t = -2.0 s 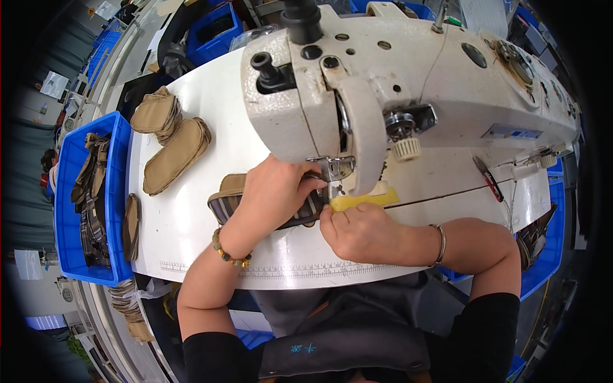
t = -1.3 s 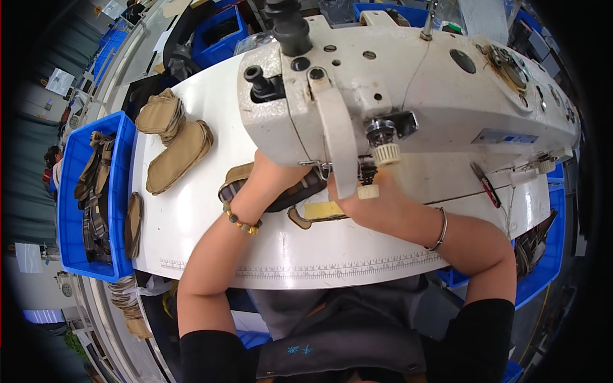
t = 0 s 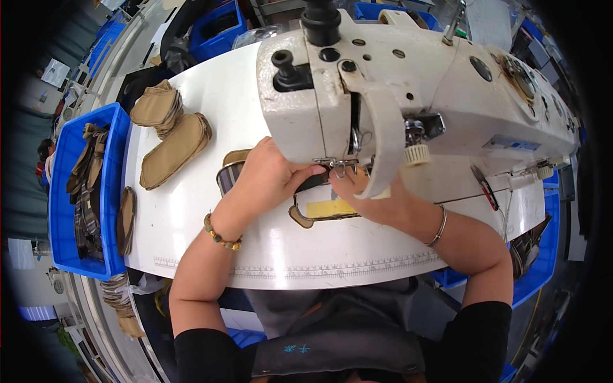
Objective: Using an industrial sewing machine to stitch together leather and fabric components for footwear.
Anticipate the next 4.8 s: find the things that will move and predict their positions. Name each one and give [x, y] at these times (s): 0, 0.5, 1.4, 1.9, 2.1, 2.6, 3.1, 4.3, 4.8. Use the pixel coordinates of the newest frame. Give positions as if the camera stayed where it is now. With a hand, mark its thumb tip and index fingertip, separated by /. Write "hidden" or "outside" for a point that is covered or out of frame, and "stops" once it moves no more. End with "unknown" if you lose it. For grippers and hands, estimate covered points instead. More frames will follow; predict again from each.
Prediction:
plaid and tan fabric piece: [239, 172] [239, 173] [239, 177] [271, 192] [278, 211] [282, 221] [279, 219] [291, 227] [307, 232]
left hand: [320, 176]/[321, 165] [320, 172]/[320, 161] [307, 176]/[303, 163] [305, 171]/[305, 150] [305, 170]/[305, 148] [304, 171]/[296, 161] [304, 168]/[300, 152] [307, 172]/[300, 162] [306, 191]/[316, 182]
right hand: [336, 180]/[337, 173] [348, 195]/[341, 187] [341, 214]/[346, 209] [341, 211]/[332, 189] [339, 208]/[333, 191] [332, 218]/[335, 211] [330, 213]/[329, 204] [327, 235]/[332, 226] [336, 239]/[337, 223]

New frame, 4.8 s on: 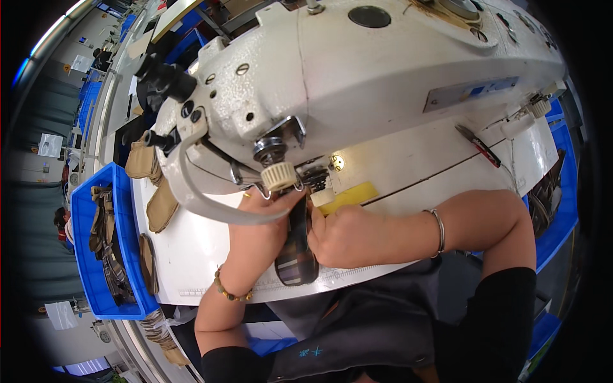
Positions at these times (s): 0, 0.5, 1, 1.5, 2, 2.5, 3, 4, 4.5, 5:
plaid and tan fabric piece: [297, 241] [305, 245] [301, 229] [296, 210] [298, 208] [301, 208] [292, 204] [282, 192] [284, 198] [302, 218]
left hand: [286, 203]/[293, 192] [295, 216]/[311, 194] [293, 244]/[307, 208] [294, 245]/[314, 213] [298, 245]/[316, 219] [292, 215]/[306, 189] [282, 210]/[290, 194] [290, 212]/[269, 208] [302, 219]/[301, 201] [301, 218]/[305, 206]
right hand: [328, 241]/[326, 225] [334, 242]/[330, 223] [331, 232]/[331, 217] [341, 255]/[343, 242] [342, 263]/[347, 252] [330, 228]/[333, 220] [325, 198]/[327, 195] [319, 196]/[320, 190] [325, 209]/[329, 205] [345, 230]/[344, 223]

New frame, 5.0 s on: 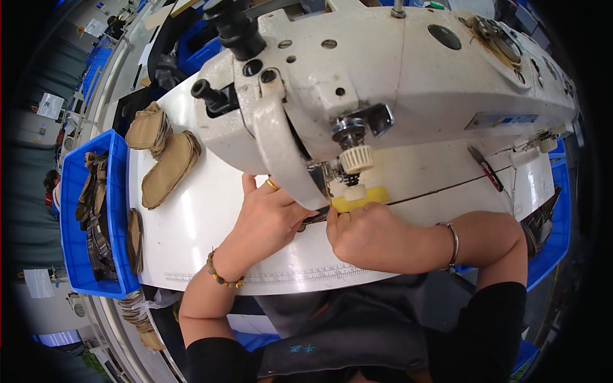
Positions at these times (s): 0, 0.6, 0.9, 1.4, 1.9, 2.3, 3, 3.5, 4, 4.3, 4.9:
plaid and tan fabric piece: [308, 213] [307, 182] [304, 182] [301, 183] [296, 179] [303, 182] [299, 184] [293, 183] [303, 179] [303, 178] [230, 178]
left hand: [307, 213]/[315, 201] [302, 185]/[307, 176] [309, 177]/[306, 160] [310, 175]/[307, 161] [309, 188]/[313, 175] [309, 189]/[310, 172] [308, 180]/[305, 167] [300, 175]/[303, 157] [284, 170]/[287, 154] [288, 173]/[287, 155] [298, 173]/[290, 158]
right hand: [350, 231]/[350, 223] [344, 206]/[336, 192] [340, 198]/[328, 181] [323, 181]/[325, 177] [334, 185]/[329, 182] [347, 206]/[330, 183] [341, 211]/[322, 186] [337, 210]/[335, 202] [331, 207]/[334, 204] [332, 208]/[335, 204] [327, 221]/[336, 219]

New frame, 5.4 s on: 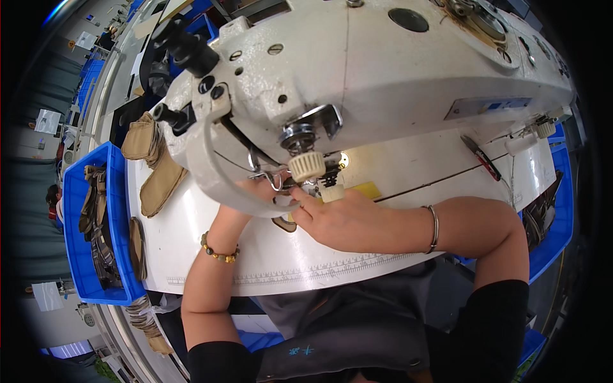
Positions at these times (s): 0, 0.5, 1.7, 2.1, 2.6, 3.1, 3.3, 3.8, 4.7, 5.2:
plaid and tan fabric piece: [280, 191] [288, 197] hidden [224, 196] [225, 212] [227, 198] [233, 199] [236, 196] [275, 207] [277, 219]
left hand: [284, 178]/[278, 163] [283, 181]/[276, 170] [295, 204]/[302, 182] [296, 200]/[302, 184] [294, 199]/[294, 183] [292, 207]/[300, 187] [294, 207]/[304, 184] [296, 204]/[308, 182] [279, 195]/[277, 182] [267, 182]/[274, 176]
right hand: [317, 223]/[312, 212] [319, 221]/[319, 212] [320, 221]/[325, 217] [320, 220]/[327, 218] [326, 209]/[319, 197] [319, 219]/[324, 216] [321, 219]/[321, 213] [325, 215]/[316, 201] [323, 197]/[308, 183] [325, 221]/[312, 212]

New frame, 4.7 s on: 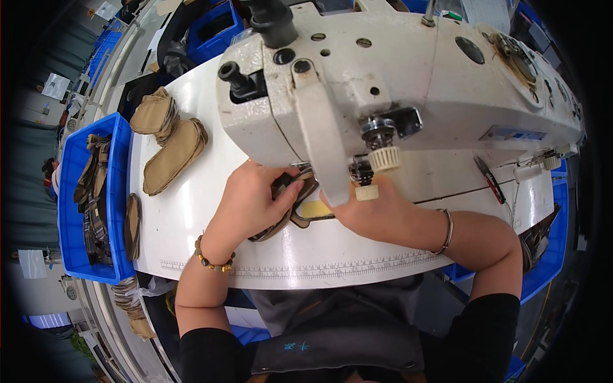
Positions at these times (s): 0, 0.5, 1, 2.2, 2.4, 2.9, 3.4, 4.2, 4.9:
plaid and tan fabric piece: [285, 201] [286, 213] [292, 232] [292, 232] [294, 234] [299, 231] [304, 231] [299, 218] [289, 200]
left hand: [292, 189]/[291, 177] [282, 175]/[288, 170] [314, 198]/[317, 189] [299, 198]/[317, 181] [302, 199]/[319, 180] [298, 190]/[315, 177] [301, 195]/[314, 182] [289, 207]/[300, 197] [282, 217]/[288, 213]
right hand: [334, 197]/[321, 181] [334, 221]/[322, 211] [327, 222]/[332, 219] [329, 226]/[319, 210] [331, 227]/[325, 214] [329, 220]/[330, 213] [335, 238]/[336, 226] [313, 232]/[321, 225] [307, 228]/[314, 222]

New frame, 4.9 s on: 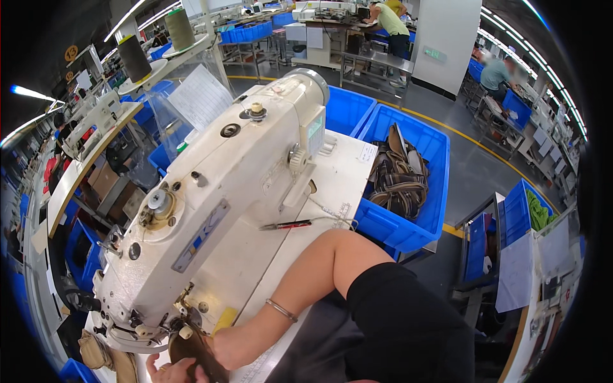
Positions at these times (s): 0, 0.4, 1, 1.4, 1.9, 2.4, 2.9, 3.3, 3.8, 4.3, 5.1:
plaid and tan fabric piece: [197, 354] [201, 354] [200, 355] [200, 355] [199, 347] [211, 346] [211, 344] [205, 338] [199, 333] [201, 335] [203, 342]
left hand: [194, 366]/[195, 362] [206, 361]/[206, 354] [194, 354]/[192, 346] [187, 354]/[186, 347] [210, 357]/[207, 348] [221, 360]/[219, 350] [226, 360]/[224, 347] [213, 347]/[212, 338] [213, 349]/[211, 337] [212, 348]/[212, 340] [205, 347]/[199, 334]
right hand: [232, 359]/[232, 353] [247, 366]/[247, 359] [213, 353]/[214, 346] [224, 358]/[220, 349] [230, 363]/[230, 357] [261, 363]/[253, 355] [266, 364]/[251, 355] [243, 351]/[235, 345] [245, 349]/[237, 342] [246, 351]/[235, 343] [233, 341]/[232, 337]

